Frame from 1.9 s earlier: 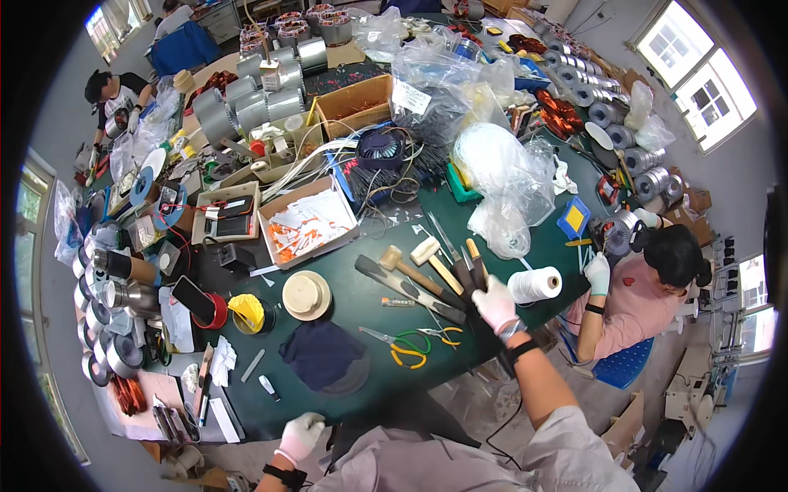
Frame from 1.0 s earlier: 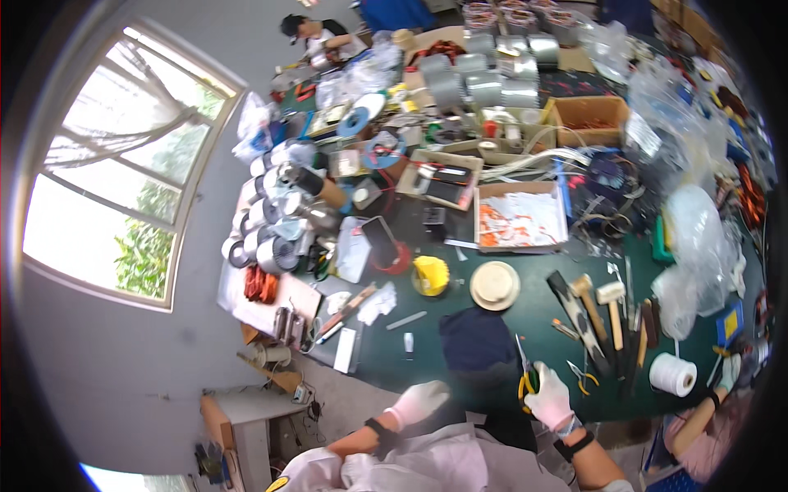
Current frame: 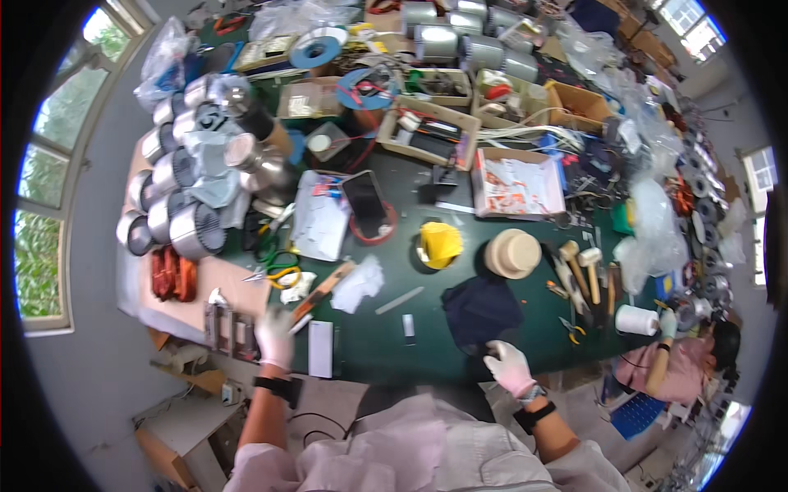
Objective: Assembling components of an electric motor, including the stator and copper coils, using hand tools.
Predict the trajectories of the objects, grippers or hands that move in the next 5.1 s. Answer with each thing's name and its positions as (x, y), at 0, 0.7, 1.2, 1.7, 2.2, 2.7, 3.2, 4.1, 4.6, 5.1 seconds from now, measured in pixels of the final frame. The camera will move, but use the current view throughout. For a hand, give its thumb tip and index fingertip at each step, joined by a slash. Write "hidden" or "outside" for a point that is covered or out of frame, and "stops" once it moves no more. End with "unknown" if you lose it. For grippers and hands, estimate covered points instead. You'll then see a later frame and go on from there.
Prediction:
round stepped wooden block: (512, 253) (512, 253) (512, 253) (512, 253) (512, 253) (518, 257) (617, 349) (632, 342) stops
left hand: (288, 313)/(288, 312) (241, 329)/(237, 332) (205, 307)/(199, 304) (384, 351)/(382, 344) (437, 340)/(431, 331) (436, 343)/(433, 336) (429, 340)/(425, 332) (462, 323)/(461, 302) (453, 318)/(445, 293) (472, 312)/(462, 287)
right hand: (487, 358)/(490, 346) (504, 365)/(504, 354) (486, 365)/(490, 354) (514, 359)/(514, 351) (527, 313)/(538, 298) (509, 276)/(521, 241) (611, 355)/(633, 346) (533, 345)/(540, 330) (495, 346)/(498, 334) (502, 349)/(503, 356)

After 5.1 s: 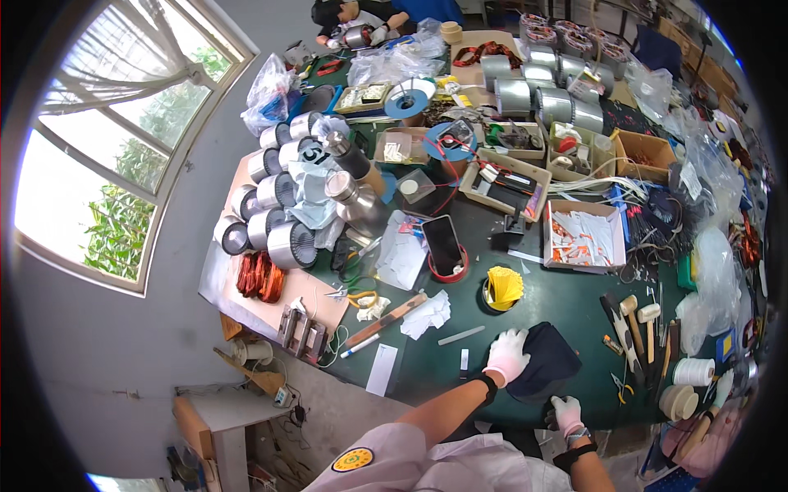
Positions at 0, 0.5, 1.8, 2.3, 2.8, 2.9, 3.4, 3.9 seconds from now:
dark navy cap: (542, 362) (487, 357) (340, 288) stops
metal roller stand: (303, 335) (303, 335) (358, 353) (526, 365) stops
left hand: (527, 358)/(522, 332) (465, 358)/(458, 347) (372, 382)/(359, 365) (516, 405)/(523, 379) (472, 348)/(471, 343) (468, 338)/(467, 337) (405, 336)/(403, 331) (381, 391)/(383, 371)
right hand: (551, 399)/(550, 407) (555, 405)/(555, 407) (580, 406)/(587, 382) (606, 363)/(622, 341) (566, 407)/(571, 391) (569, 404)/(573, 388) (550, 399)/(558, 382) (610, 381)/(622, 358)

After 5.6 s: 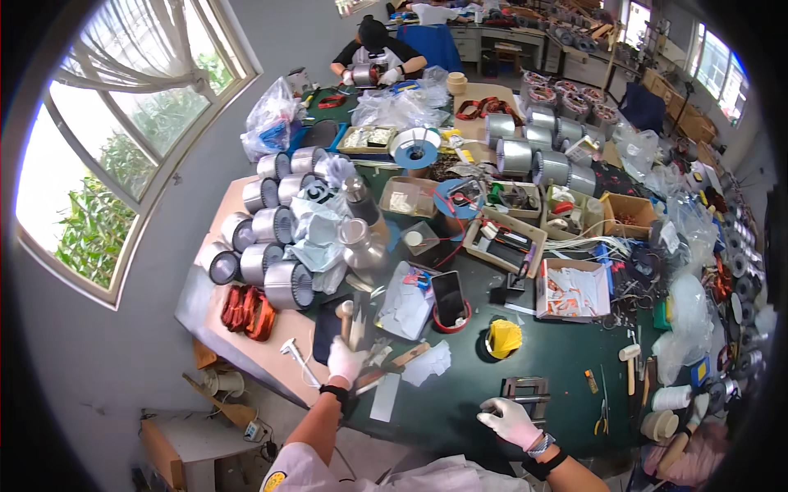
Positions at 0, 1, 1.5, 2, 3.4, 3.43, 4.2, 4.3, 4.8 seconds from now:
steel stator core: (289, 284) (289, 284) (289, 284) (289, 284) (303, 313) (303, 320) (503, 417) (521, 416) (550, 413)
left hand: (368, 353)/(348, 342) (491, 359)/(477, 352) (414, 302)/(397, 277) (379, 438)/(371, 425) (277, 365)/(269, 364) (277, 366)/(268, 364) (313, 406)/(314, 397) (355, 417)/(357, 408) (500, 427)/(508, 411)
right hand: (477, 418)/(484, 409) (578, 441)/(575, 436) (555, 433)/(555, 431) (508, 446)/(510, 419) (327, 286)/(328, 298) (326, 294)/(325, 307) (540, 406)/(520, 412) (557, 402)/(536, 410) (585, 396)/(562, 406)

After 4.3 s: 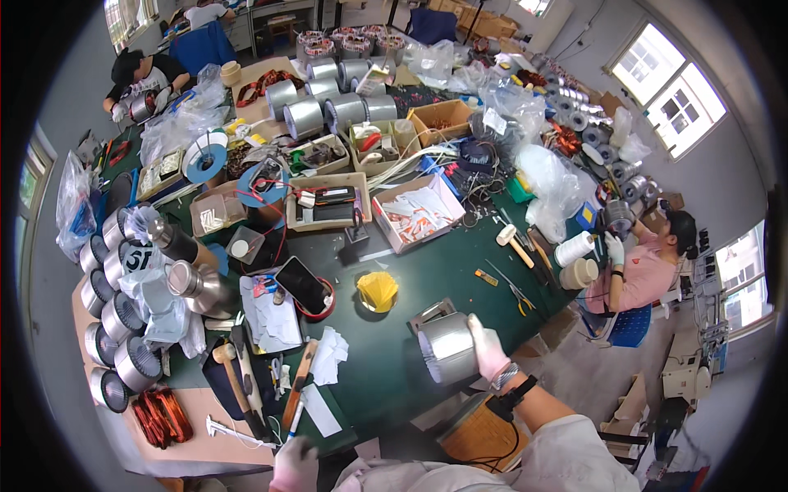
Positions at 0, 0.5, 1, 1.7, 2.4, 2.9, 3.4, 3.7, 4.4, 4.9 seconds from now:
metal roller stand: (435, 320) (443, 329) (453, 324) stops
steel stator core: (448, 348) (471, 331) (472, 327) stops
orange copper coil bundle: (175, 416) (175, 416) (175, 416) (175, 416) (173, 413) (167, 415) (169, 428) (169, 431) (179, 439) (165, 460)
reddish copper coil bundle: (146, 419) (146, 419) (146, 419) (146, 419) (157, 419) (157, 419) (161, 434) (157, 433) (159, 448) (146, 472)
reddish copper coil bundle: (160, 417) (160, 417) (160, 417) (160, 417) (165, 411) (165, 414) (167, 430) (165, 429) (165, 442) (153, 469)
left hand: (314, 450)/(308, 440) (436, 366)/(431, 348) (436, 378)/(433, 361) (193, 459)/(187, 451) (171, 419)/(171, 418) (174, 422)/(181, 421) (173, 440)/(182, 434) (174, 436)/(179, 433) (173, 452)/(175, 448) (163, 478)/(164, 472)
right hand: (470, 316)/(457, 333) (492, 295)/(476, 315) (505, 288)/(491, 295) (267, 449)/(269, 443) (184, 411)/(199, 401) (179, 419)/(184, 408) (186, 432)/(186, 424) (186, 434)/(185, 426) (203, 437)/(204, 435) (201, 477)/(206, 468)

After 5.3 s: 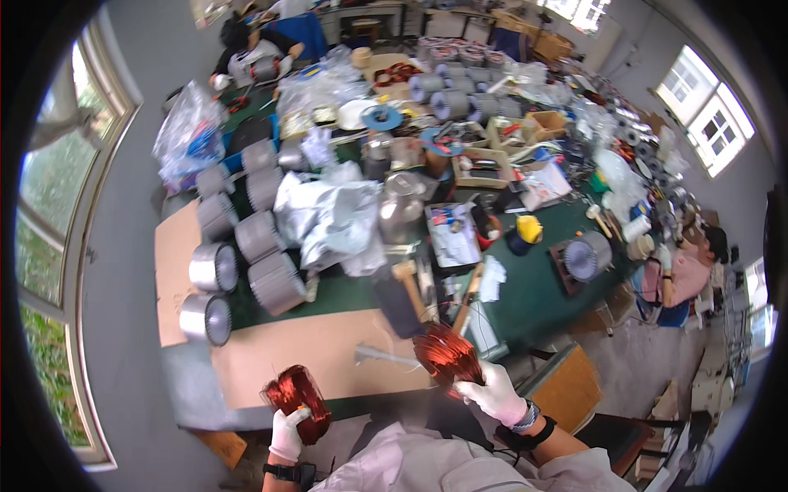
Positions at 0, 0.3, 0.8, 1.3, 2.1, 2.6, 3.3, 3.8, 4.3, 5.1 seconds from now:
orange copper coil bundle: (448, 359) (585, 317) (645, 294) (593, 266) (599, 257) (602, 244) stops
reddish copper coil bundle: (286, 401) (346, 379) (478, 314) (519, 296) (521, 295) (525, 291) (521, 295) (518, 297) (520, 295) (507, 306)
reddish copper coil bundle: (305, 399) (374, 380) (507, 316) (539, 296) (540, 292) (544, 286) (540, 288) (540, 288) (539, 290) (545, 294)
left hand: (306, 411)/(309, 400) (365, 392)/(357, 379) (497, 330)/(485, 318) (527, 304)/(515, 297) (532, 308)/(526, 305) (541, 303)/(537, 305) (534, 303)/(529, 305) (534, 303)/(528, 304) (527, 302)/(525, 304) (513, 311)/(511, 311)
right hand: (456, 383)/(455, 380) (571, 338)/(567, 339) (642, 295)/(639, 299) (590, 276)/(586, 277) (577, 280)/(580, 274) (587, 279)/(589, 272) (537, 314)/(529, 310) (539, 310)/(531, 307) (540, 308)/(533, 303) (545, 306)/(538, 304)

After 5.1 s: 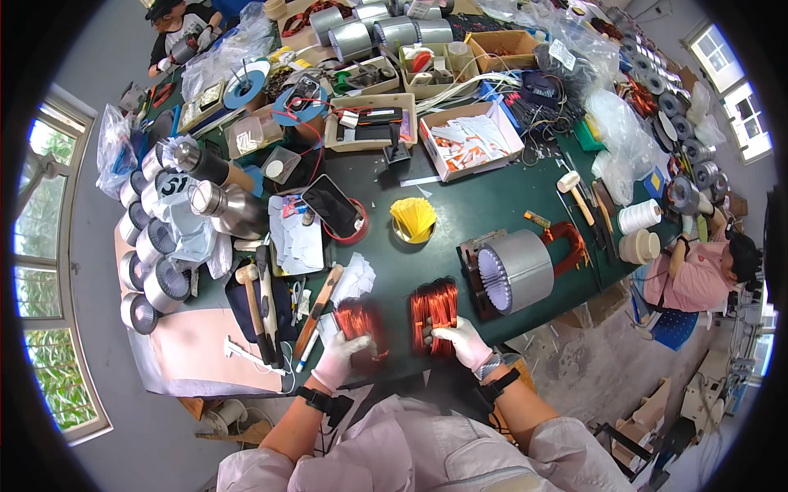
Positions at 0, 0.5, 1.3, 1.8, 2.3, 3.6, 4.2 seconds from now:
reddish copper coil bundle: (359, 330) (365, 329) (402, 316) (388, 312) (390, 313) (415, 310) hidden
reddish copper coil bundle: (433, 317) (430, 319) (494, 350) (490, 360) (488, 356) (488, 337) (421, 320)
left hand: (368, 338)/(370, 335) (376, 334)/(376, 333) (428, 331)/(417, 324) (410, 333)/(401, 323) (413, 327)/(408, 319) (418, 316)/(421, 302) (435, 340)/(440, 345)
right hand: (436, 330)/(430, 323) (430, 335)/(421, 329) (498, 370)/(496, 376) (496, 389)/(495, 392) (494, 391)/(493, 390) (502, 357)/(500, 366) (429, 386)/(437, 369)

